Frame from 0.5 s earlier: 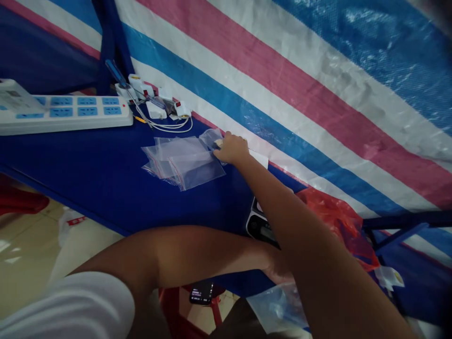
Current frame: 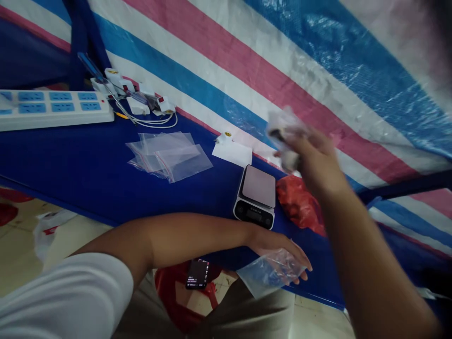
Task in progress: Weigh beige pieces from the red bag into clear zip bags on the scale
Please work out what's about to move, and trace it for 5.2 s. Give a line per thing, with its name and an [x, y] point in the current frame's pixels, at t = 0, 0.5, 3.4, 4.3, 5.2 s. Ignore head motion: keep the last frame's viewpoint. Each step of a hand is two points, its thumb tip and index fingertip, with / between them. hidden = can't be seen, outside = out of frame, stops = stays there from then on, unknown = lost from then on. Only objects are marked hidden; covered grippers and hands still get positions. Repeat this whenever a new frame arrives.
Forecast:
clear zip bag: [285, 137] hidden hidden [333, 266] [308, 261]
left hand: [307, 268]/[308, 272] [309, 270]/[310, 274] [310, 257]/[309, 257] [311, 256]/[310, 258] [308, 254]/[301, 258]

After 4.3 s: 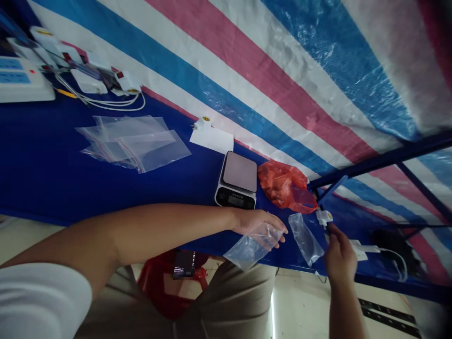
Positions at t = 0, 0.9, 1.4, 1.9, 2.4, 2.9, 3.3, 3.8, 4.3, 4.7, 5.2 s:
clear zip bag: [253, 247] [254, 249] [254, 248] [255, 249] [255, 250] [256, 250] [256, 251] [248, 255] stops
clear zip bag: [305, 238] [285, 238] [289, 241] [287, 240] [287, 236] [280, 228] [278, 225] [290, 237] [290, 237] [286, 227] [284, 223]
left hand: [287, 232]/[286, 234] [284, 231]/[279, 236] [284, 230]/[279, 235] [284, 233]/[280, 238] [285, 234]/[278, 236] [285, 235]/[281, 237] [284, 236]/[283, 241] [284, 242]/[280, 248] stops
right hand: [324, 232]/[321, 224] [296, 239]/[296, 226] [305, 239]/[301, 246] [307, 233]/[302, 243] [320, 235]/[319, 232] [286, 233]/[294, 224] [286, 224]/[297, 222] [310, 217]/[317, 218] [313, 224]/[315, 221] [284, 217]/[300, 220] [286, 213]/[298, 210]

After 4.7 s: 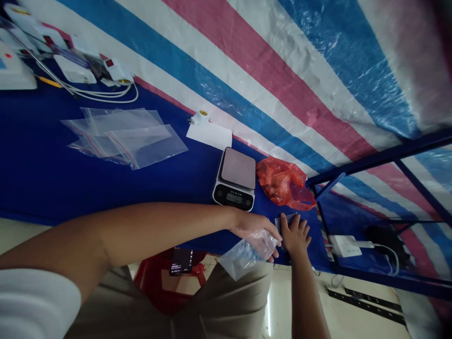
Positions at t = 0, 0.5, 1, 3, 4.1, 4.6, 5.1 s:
clear zip bag: [284, 224] [282, 220] [295, 223] [167, 144] stops
right hand: [282, 214]/[297, 216] [284, 210]/[296, 207] [298, 214]/[304, 206] [299, 191]/[301, 195] [278, 177]/[283, 178] [286, 176]/[293, 173] [279, 185]/[280, 182]

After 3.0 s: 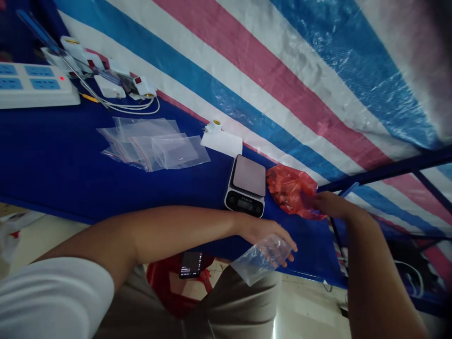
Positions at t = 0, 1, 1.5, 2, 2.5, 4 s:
clear zip bag: [261, 260] [262, 260] [260, 258] [260, 258] [260, 257] [248, 193]
red plastic bag: [292, 191] [286, 191] [290, 192] [289, 192] [287, 192] [312, 200]
handful of beige pieces: hidden [294, 186] [302, 185] [294, 191] [286, 190] [306, 156]
left hand: [298, 250]/[295, 253] [296, 248]/[294, 251] [297, 249]/[293, 251] [297, 247]/[293, 251] [297, 246]/[293, 251] [280, 177]/[280, 167]
right hand: [311, 200]/[313, 204] [288, 185]/[293, 186] [297, 185]/[304, 182] [289, 193]/[290, 190] [282, 191]/[282, 191] [298, 160]/[300, 152]

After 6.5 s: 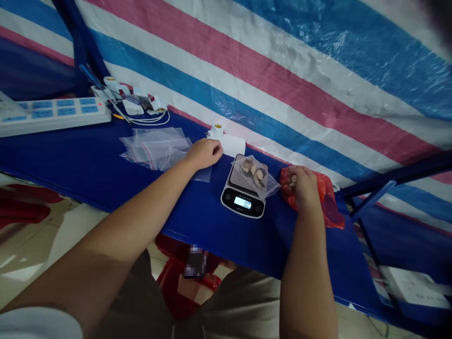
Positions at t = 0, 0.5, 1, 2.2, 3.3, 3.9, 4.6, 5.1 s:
single beige slice: hidden hidden hidden hidden [326, 198] [326, 194] [281, 196] [269, 193]
left hand: [221, 150]/[220, 154] [221, 151]/[220, 153] [219, 151]/[219, 152] [218, 152]/[220, 153] [219, 152]/[220, 153] [221, 148]/[222, 149] [231, 152]/[230, 154] [243, 163]/[242, 162]
right hand: [291, 171]/[293, 171] [291, 168]/[292, 170] [301, 163]/[299, 174] [299, 195]/[299, 194] [324, 186]/[326, 191] [330, 188]/[331, 185] [291, 202]/[290, 197] [273, 196]/[279, 193]

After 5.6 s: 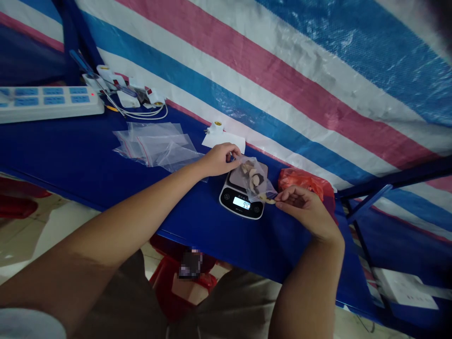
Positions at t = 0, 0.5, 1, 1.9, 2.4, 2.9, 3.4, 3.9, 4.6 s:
clear zip bag: [255, 180] [256, 175] [256, 177] [255, 175] [255, 175] [255, 175] [255, 175] [255, 175] [254, 170]
single beige slice: [268, 201] [267, 192] [263, 192] [259, 183] [259, 183] [259, 183] [259, 183] hidden hidden
left hand: [241, 163]/[240, 158] [239, 163]/[240, 158] [240, 164]/[239, 159] [226, 141]/[226, 143] [226, 141]/[226, 143] [227, 141]/[227, 144] [227, 142]/[227, 144] [236, 154]/[221, 162] [236, 161]/[224, 167]
right hand: [275, 204]/[282, 201] [273, 195]/[281, 195] [269, 194]/[278, 194] [301, 180]/[301, 185] [295, 181]/[295, 189] [293, 180]/[294, 191] [293, 177]/[290, 192] [277, 176]/[274, 190] [277, 166]/[271, 174]

